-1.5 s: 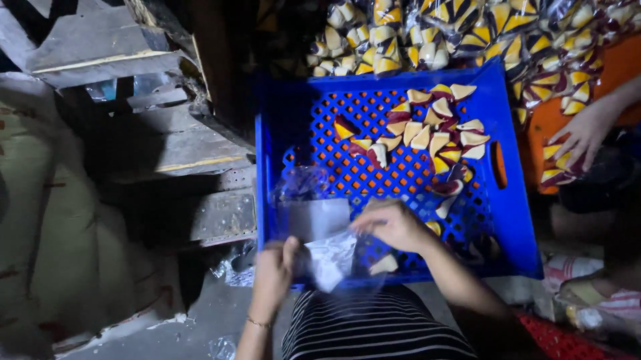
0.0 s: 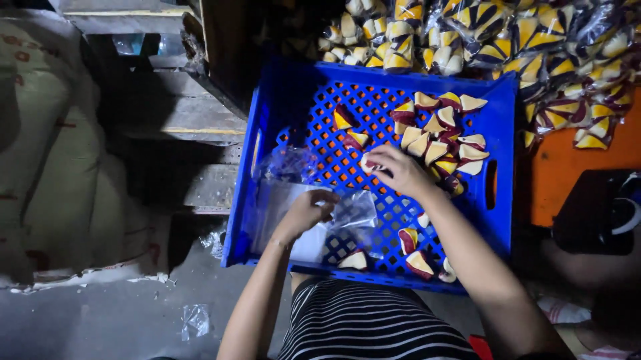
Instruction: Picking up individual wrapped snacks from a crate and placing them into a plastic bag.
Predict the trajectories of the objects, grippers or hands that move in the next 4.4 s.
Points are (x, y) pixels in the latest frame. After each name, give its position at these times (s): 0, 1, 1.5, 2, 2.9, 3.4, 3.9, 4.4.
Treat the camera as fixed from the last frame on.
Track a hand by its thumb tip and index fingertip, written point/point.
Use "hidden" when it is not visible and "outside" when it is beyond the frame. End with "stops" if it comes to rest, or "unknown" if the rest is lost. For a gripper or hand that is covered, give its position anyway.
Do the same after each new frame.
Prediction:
clear plastic bag: (346, 220) (333, 195) (355, 195) (390, 207) (369, 226) (324, 236) (283, 209) (302, 219)
red and cream wedge snack: (371, 163) (331, 197) (350, 199) (386, 214) (352, 219) (308, 252) (275, 229) (299, 246)
left hand: (332, 205)/(339, 198) (298, 165)/(333, 183) (336, 191)/(340, 187) (371, 200)/(378, 193) (358, 227)/(361, 212) (308, 211)/(313, 224) (282, 210)/(280, 208) (294, 224)/(289, 233)
right hand: (374, 169)/(366, 154) (331, 212)/(341, 184) (348, 218)/(366, 193) (376, 229)/(390, 209) (361, 233)/(358, 221) (308, 263)/(310, 245) (423, 150)/(438, 138) (433, 129)/(449, 119)

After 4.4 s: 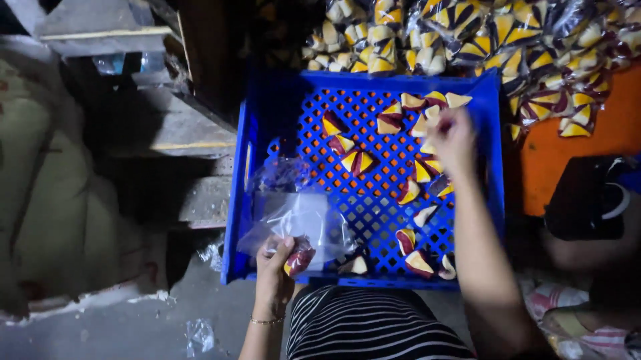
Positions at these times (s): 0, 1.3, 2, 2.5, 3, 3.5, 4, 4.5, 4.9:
clear plastic bag: (298, 234) (266, 226) (301, 227) (362, 228) (408, 204) (534, 182) (519, 180) hidden hidden
clear plastic bag: hidden hidden hidden hidden hidden (296, 228) (308, 252) (327, 241) (345, 222)
red and cream wedge snack: (297, 262) (269, 257) (302, 255) (364, 243) hidden hidden hidden hidden hidden
left hand: (292, 240)/(287, 249) (274, 235)/(280, 215) (301, 224)/(304, 215) (368, 225)/(356, 216) (373, 235)/(356, 208) (293, 229)/(288, 232) (298, 242)/(307, 233) (307, 227)/(319, 231) (323, 218)/(337, 217)
right hand: (421, 133)/(436, 123) (350, 178)/(349, 159) (390, 174)/(397, 154) (375, 247)/(367, 229) (439, 199)/(443, 197) (570, 178)/(600, 176) (326, 224)/(321, 221) (395, 196)/(409, 183) (411, 170)/(412, 155)

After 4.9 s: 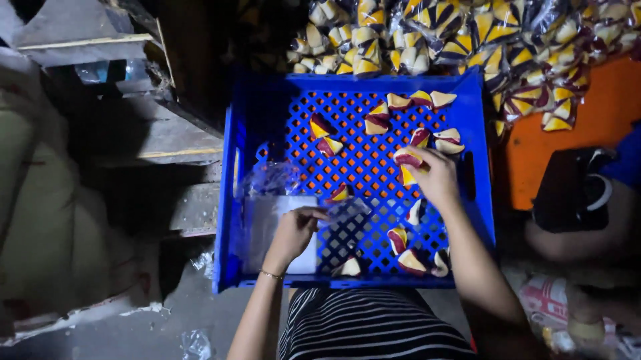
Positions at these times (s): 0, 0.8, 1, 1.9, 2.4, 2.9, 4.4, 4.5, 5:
clear plastic bag: (339, 224) (316, 206) (309, 211) (276, 231) (288, 248) (304, 249) (272, 235) (277, 231) (309, 231)
left hand: (317, 221)/(331, 219) (309, 218)/(326, 196) (327, 233)/(327, 239) (279, 226)/(279, 232) (287, 246)/(285, 254) (288, 246)/(292, 246) (267, 230)/(275, 226) (272, 226)/(280, 223) (304, 226)/(304, 220)
right hand: (403, 169)/(404, 154) (332, 217)/(331, 193) (313, 229)/(306, 205) (380, 181)/(383, 167) (402, 166)/(401, 154) (369, 185)/(363, 170) (384, 196)/(391, 179) (380, 203)/(382, 189) (366, 200)/(378, 191)

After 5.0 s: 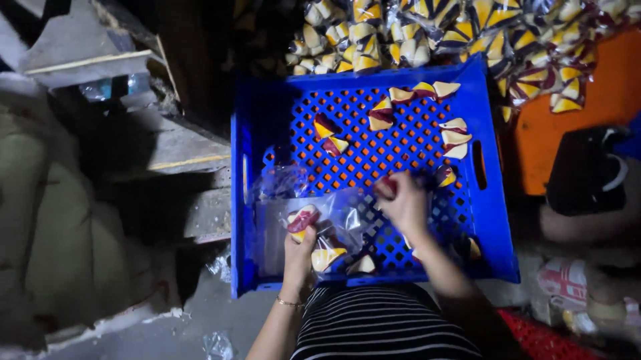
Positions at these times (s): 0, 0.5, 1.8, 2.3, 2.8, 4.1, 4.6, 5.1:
clear plastic bag: (322, 230) (363, 220) (548, 158) (548, 158) (548, 158) (548, 158) hidden hidden
clear plastic bag: hidden hidden (307, 244) (307, 259) (339, 269) (296, 234) (286, 231) (310, 239)
red and cream wedge snack: (401, 95) (401, 95) (401, 95) (401, 95) (401, 95) (291, 248) (284, 251) (310, 263)
red, yellow and cream wedge snack: (424, 90) (424, 90) (424, 90) (424, 90) (426, 86) (279, 254) (268, 260) (305, 275)
purple and yellow wedge snack: (471, 248) (471, 248) (471, 248) (471, 248) (471, 248) (471, 248) (454, 227) (449, 93)
left hand: (317, 225)/(316, 219) (380, 219)/(364, 208) (314, 245)/(296, 245) (275, 232)/(272, 247) (300, 267)/(318, 257) (291, 229)/(290, 228) (277, 228)/(278, 225) (301, 243)/(302, 241)
right hand: (377, 194)/(388, 184) (382, 236)/(379, 226) (311, 248)/(308, 218) (343, 223)/(333, 221) (424, 94)/(426, 81) (331, 263)/(323, 240) (440, 232)/(448, 217) (442, 99)/(455, 87)

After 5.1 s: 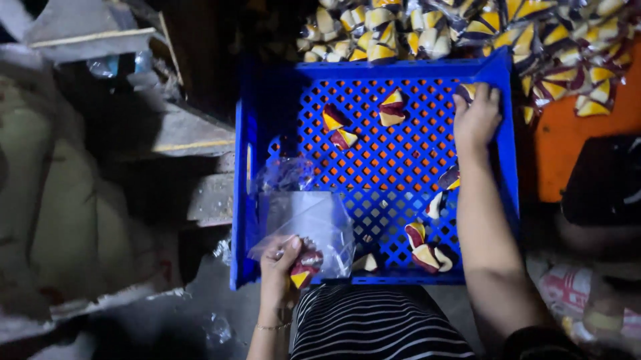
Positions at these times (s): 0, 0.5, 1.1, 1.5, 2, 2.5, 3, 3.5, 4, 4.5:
clear plastic bag: (309, 238) (355, 244) (277, 230) (271, 225) (334, 215) (384, 211) (378, 229) (330, 229) (327, 227) (349, 218)
red, yellow and cream wedge snack: (343, 139) (343, 139) (350, 159) (384, 129) (339, 206) hidden hidden hidden hidden hidden
red, yellow and cream wedge snack: (301, 275) (354, 268) (246, 266) (229, 254) (328, 245) (384, 249) (375, 269) (312, 255) (307, 256) (332, 245)
red and cream wedge snack: (467, 94) (346, 241) (216, 222) (185, 207) (288, 210) hidden hidden hidden hidden hidden
purple and yellow wedge snack: (465, 92) (342, 237) (240, 233) (232, 219) (311, 215) (351, 213) (353, 223) (322, 218) (323, 221) (335, 215)
left hand: (299, 242)/(300, 239) (355, 227)/(346, 228) (269, 233)/(260, 227) (260, 216)/(260, 208) (339, 212)/(324, 210) (383, 209)/(368, 191) (370, 220)/(371, 202) (308, 207)/(328, 203) (311, 205)/(323, 191) (315, 197)/(330, 189)
right hand: (456, 98)/(472, 86) (353, 230)/(353, 218) (344, 161)/(347, 146) (376, 138)/(383, 120) (344, 217)/(345, 200) (426, 235)/(427, 216) (402, 231)/(398, 223) (347, 218)/(333, 205) (336, 231)/(333, 209) (433, 192)/(431, 184)

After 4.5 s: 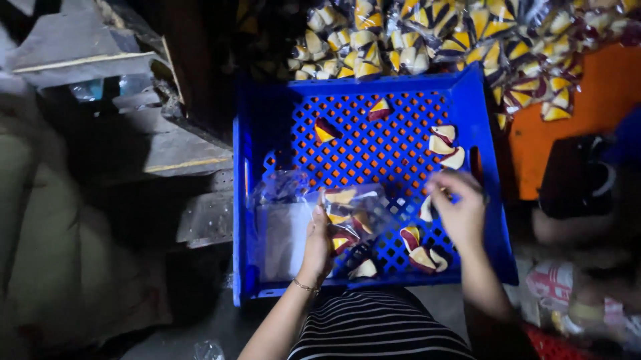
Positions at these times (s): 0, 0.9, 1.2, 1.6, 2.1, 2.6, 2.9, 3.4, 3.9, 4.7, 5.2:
clear plastic bag: (351, 218) (361, 223) (348, 226) (330, 229) (344, 235) (298, 237) (306, 246) (305, 242) (286, 238) (330, 221) (384, 218)
red, yellow and cream wedge snack: (380, 109) (380, 109) (380, 109) (380, 109) (380, 109) (380, 109) (390, 128) (391, 218) (391, 218) hidden hidden
red, yellow and cream wedge snack: (343, 241) (357, 243) (340, 247) (330, 252) (337, 259) (301, 261) (312, 278) (304, 267) (279, 267) (331, 243) (383, 243)
left hand: (318, 199)/(330, 192) (338, 204)/(342, 197) (329, 208)/(332, 197) (337, 218)/(331, 200) (357, 229)/(353, 216) (288, 227)/(290, 224) (295, 256)/(295, 245) (292, 238)/(303, 232) (272, 234)/(280, 233) (333, 214)/(320, 207) (374, 217)/(366, 207)
right hand: (429, 189)/(427, 181) (370, 228)/(368, 209) (358, 227)/(355, 219) (345, 237)/(335, 224) (351, 226)/(347, 226) (381, 132)/(365, 124) (407, 109)/(400, 112) (402, 158)/(405, 141) (388, 156)/(384, 150) (359, 207)/(364, 189) (421, 218)/(425, 199)

